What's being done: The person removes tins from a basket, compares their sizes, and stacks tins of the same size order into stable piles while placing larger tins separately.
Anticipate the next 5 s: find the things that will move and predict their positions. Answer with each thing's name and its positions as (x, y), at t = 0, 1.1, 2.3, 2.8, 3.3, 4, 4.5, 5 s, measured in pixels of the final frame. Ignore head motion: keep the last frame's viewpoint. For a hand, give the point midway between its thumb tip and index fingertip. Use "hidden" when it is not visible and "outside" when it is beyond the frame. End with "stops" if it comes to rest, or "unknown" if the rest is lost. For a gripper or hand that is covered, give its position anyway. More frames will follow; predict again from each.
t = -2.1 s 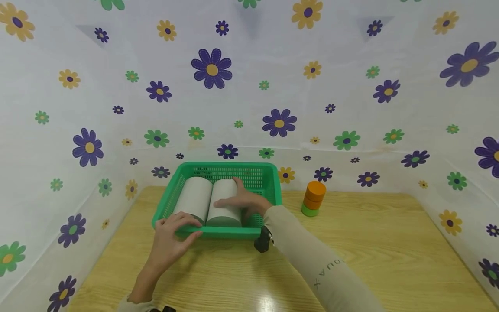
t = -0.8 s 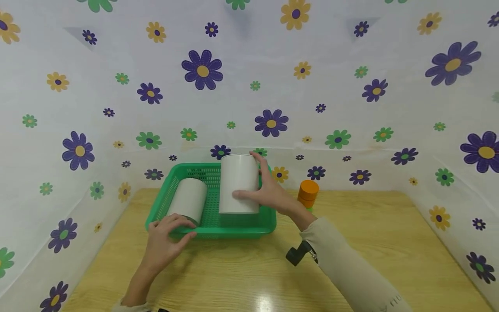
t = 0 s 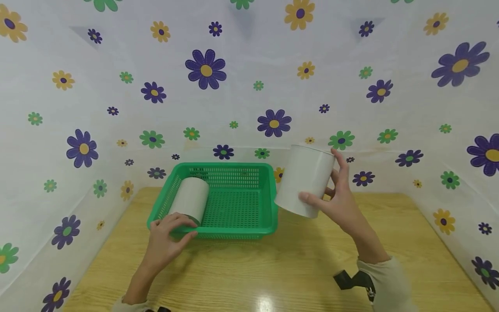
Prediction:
large white tin: (305, 180) (367, 186) (344, 198) stops
right hand: (317, 173) (376, 183) (345, 195) (343, 195) (343, 195) (352, 186) (336, 186) (306, 190)

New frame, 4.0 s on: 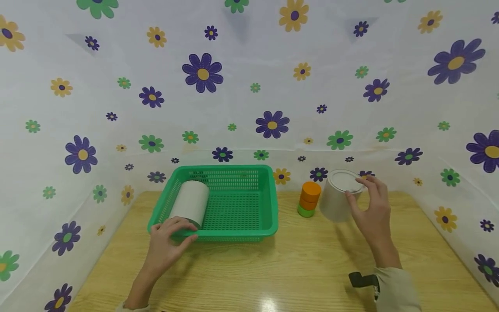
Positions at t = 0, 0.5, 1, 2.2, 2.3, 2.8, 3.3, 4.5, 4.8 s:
right hand: (351, 185) (335, 186) (305, 191) (232, 182) (228, 182) (207, 182) (200, 185) (194, 190) (201, 185)

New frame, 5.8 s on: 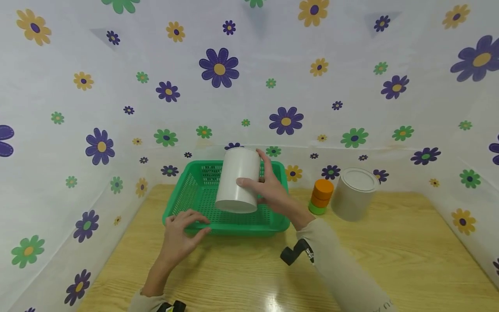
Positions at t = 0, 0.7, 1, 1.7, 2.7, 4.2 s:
large white tin: (239, 180) (290, 194) (309, 206) (366, 233) (375, 233) (370, 230)
right hand: (251, 163) (304, 180) (323, 191) (376, 221) (379, 228) (373, 229)

